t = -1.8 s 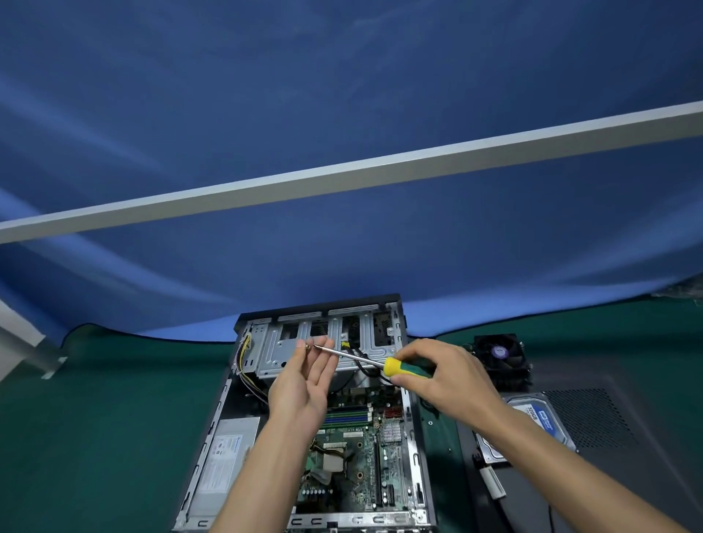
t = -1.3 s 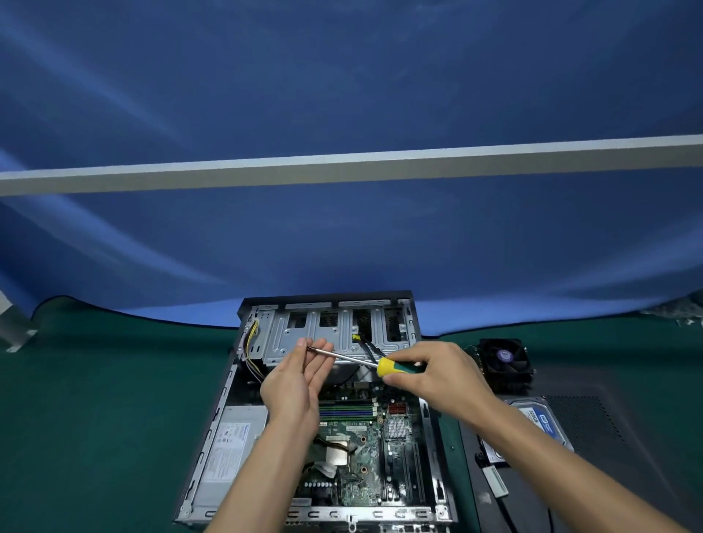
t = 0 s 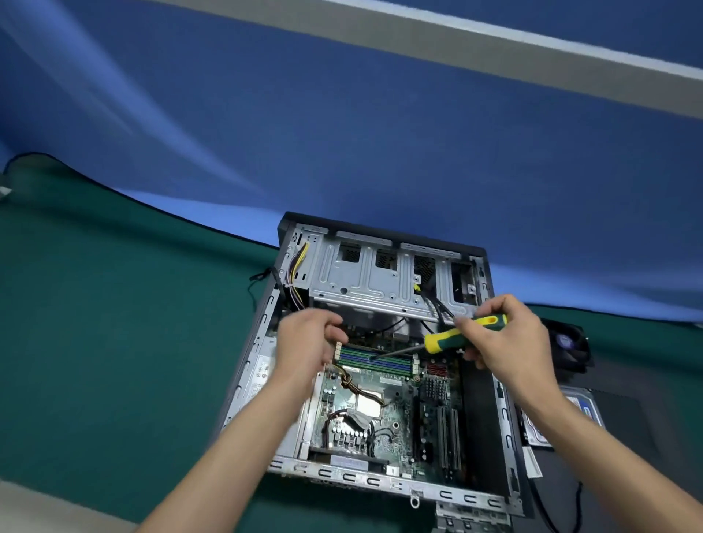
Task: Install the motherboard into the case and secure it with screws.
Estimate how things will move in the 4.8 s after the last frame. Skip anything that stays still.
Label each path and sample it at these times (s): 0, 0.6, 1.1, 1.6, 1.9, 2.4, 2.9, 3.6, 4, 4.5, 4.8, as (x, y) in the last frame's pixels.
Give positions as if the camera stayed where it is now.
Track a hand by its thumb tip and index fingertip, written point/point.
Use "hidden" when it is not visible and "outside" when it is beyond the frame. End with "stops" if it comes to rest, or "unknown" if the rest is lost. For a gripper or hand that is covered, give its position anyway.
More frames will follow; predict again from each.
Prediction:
yellow and green screwdriver: (433, 344) (356, 405) (345, 409) (321, 419) (320, 421) (320, 421) (321, 422) (327, 422) (320, 421) (323, 420) (326, 418)
left hand: (327, 319)/(342, 319) (309, 324)/(304, 333) (316, 320)/(311, 340) stops
right hand: (454, 315)/(476, 318) (363, 372)/(383, 367) (349, 378)/(367, 374) (312, 395)/(329, 390) (306, 398)/(320, 395) (308, 392)/(338, 385) (318, 401)/(324, 379) (322, 379)/(342, 380) (312, 395)/(322, 375) (312, 393)/(322, 367) (320, 384)/(335, 362)

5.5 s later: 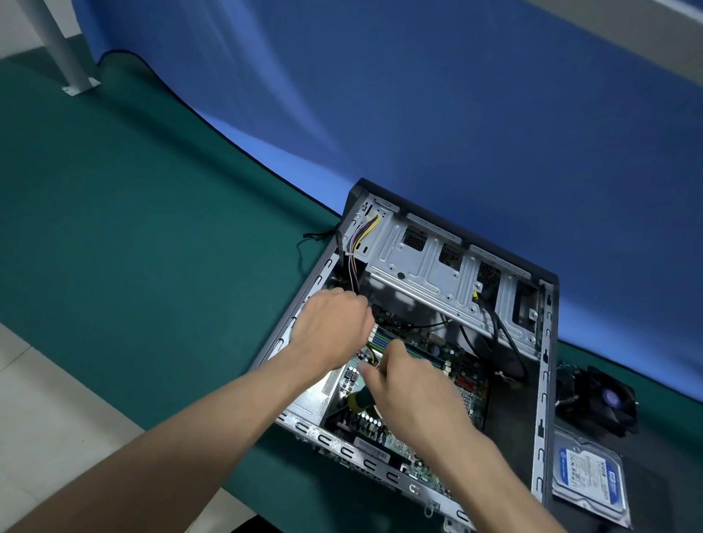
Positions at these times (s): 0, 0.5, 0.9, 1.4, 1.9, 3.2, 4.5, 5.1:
yellow and green screwdriver: (356, 402) (363, 404) (360, 403) (360, 406) (360, 402) (353, 397) (621, 510) (542, 481)
left hand: (368, 299)/(355, 316) (367, 298)/(353, 317) (366, 300)/(353, 318) (367, 299)/(354, 317) (367, 299)/(353, 318) (365, 298)/(354, 315) (535, 441)/(517, 465) (542, 479)/(600, 509)
right hand: (357, 359)/(380, 360) (368, 362)/(390, 371) (365, 381)/(375, 368) (364, 382)/(374, 368) (362, 375)/(372, 358) (353, 354)/(374, 357) (583, 491)/(597, 515) (529, 471)/(523, 478)

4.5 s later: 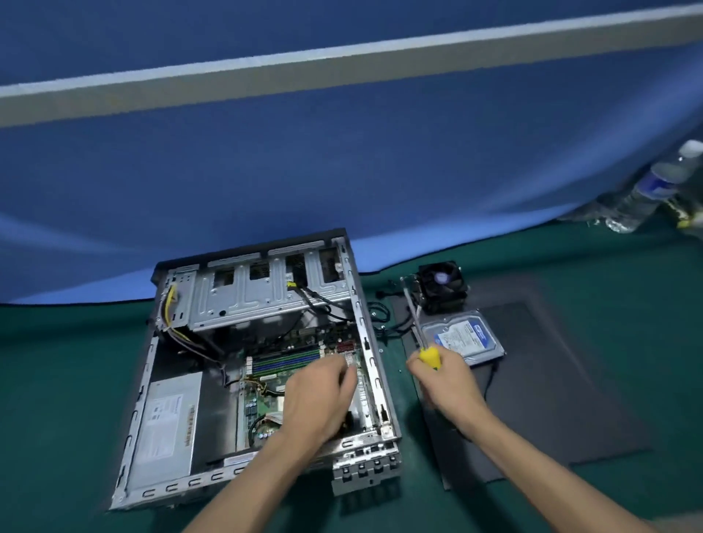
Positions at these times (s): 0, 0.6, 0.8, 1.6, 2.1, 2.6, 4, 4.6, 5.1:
yellow and green screwdriver: (429, 356) (424, 372) (413, 364) (407, 364) (433, 338) (422, 323) (349, 355) (277, 323) (245, 325)
small silver screw: hidden hidden hidden (381, 313) (403, 341) (391, 322) (263, 335) (200, 343) (188, 344)
left hand: (351, 357)/(345, 384) (392, 375)/(399, 370) (389, 374)/(397, 370) (384, 375)/(390, 372) (406, 339)/(400, 332) (387, 317)/(390, 314) (263, 335)/(270, 337) (201, 341)/(210, 342) (202, 347)/(212, 349)
right hand: (408, 363)/(415, 373) (411, 372)/(410, 380) (408, 366)/(404, 368) (405, 365)/(407, 376) (405, 340)/(418, 353) (386, 324)/(399, 335) (344, 366)/(337, 336) (304, 317)/(313, 298) (267, 305)/(276, 300)

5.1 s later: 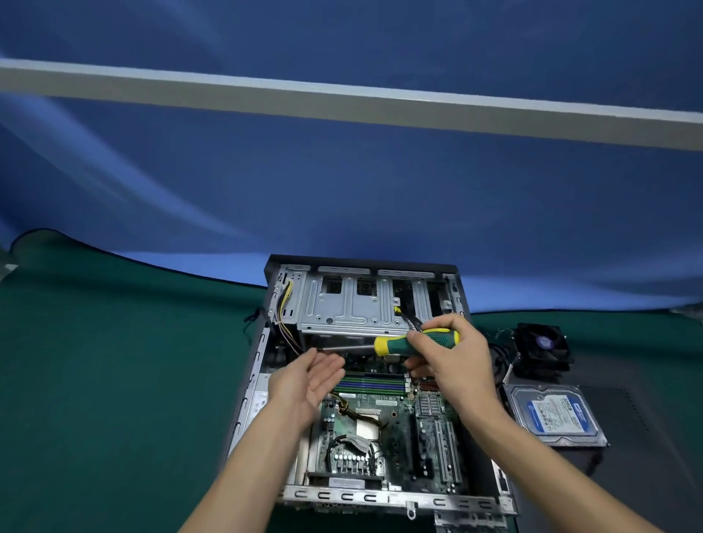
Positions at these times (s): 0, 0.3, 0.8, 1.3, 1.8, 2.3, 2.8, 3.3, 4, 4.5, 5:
yellow and green screwdriver: (382, 346) (390, 350) (387, 361) (369, 365) (361, 366) (354, 368) (339, 363) (327, 359) (332, 359) (334, 358) (333, 364)
left hand: (319, 352)/(329, 358) (293, 344)/(308, 355) (325, 365)/(322, 373) (319, 383)/(321, 389) (312, 377)/(310, 374) (303, 381)/(315, 372) (302, 378)/(313, 373) stops
right hand: (409, 332)/(419, 329) (415, 337)/(426, 332) (404, 347)/(415, 343) (383, 352)/(391, 348) (370, 354)/(378, 348) (359, 360)/(367, 353) (333, 350)/(342, 341) (317, 341)/(324, 325) (321, 329)/(337, 323) (326, 325)/(342, 320) (327, 338)/(340, 325)

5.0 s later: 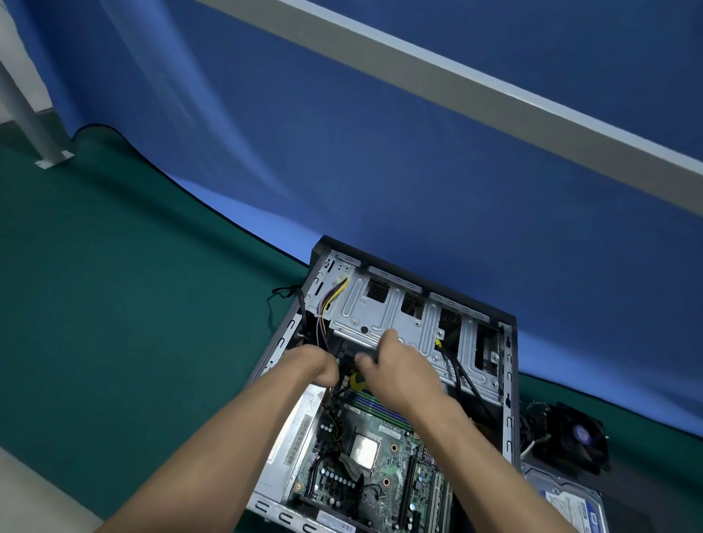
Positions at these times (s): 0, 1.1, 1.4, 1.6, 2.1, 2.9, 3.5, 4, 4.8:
right hand: (361, 353)/(377, 341) (370, 353)/(381, 352) (379, 360)/(388, 363) (374, 364)/(383, 364) (367, 362)/(379, 361) (372, 349)/(384, 355) (358, 354)/(373, 350) (360, 362)/(379, 348) (356, 363)/(374, 352)

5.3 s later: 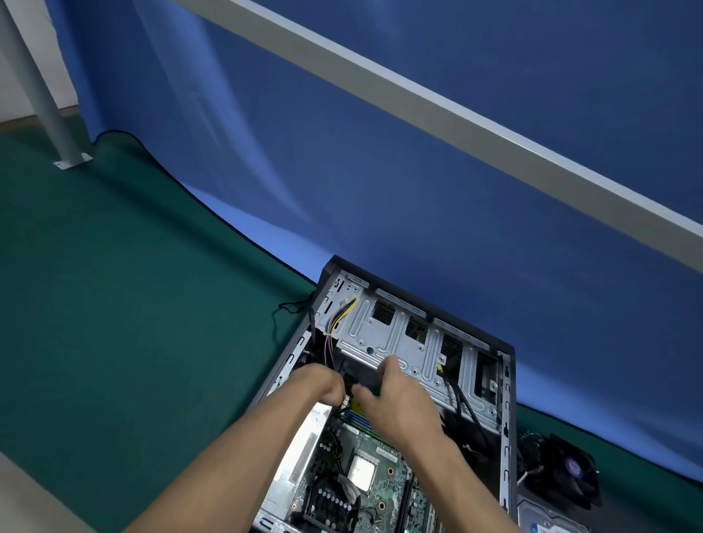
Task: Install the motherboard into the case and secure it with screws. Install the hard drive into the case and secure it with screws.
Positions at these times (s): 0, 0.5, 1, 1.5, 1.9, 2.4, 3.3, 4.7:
yellow and green screwdriver: (357, 404) (359, 404) (360, 404) (361, 405) (368, 418) (413, 443) outside outside
left hand: (321, 388)/(321, 382) (322, 390)/(322, 389) (321, 386)/(322, 380) (318, 385)/(318, 385) (330, 386)/(322, 389) (350, 377)/(333, 403) (511, 508)/outside (494, 442)/(506, 414)
right hand: (358, 377)/(376, 373) (349, 389)/(372, 368) (363, 372)/(380, 376) (363, 388)/(381, 385) (377, 405)/(395, 406) (446, 450)/(444, 464) outside (529, 495)/(533, 521)

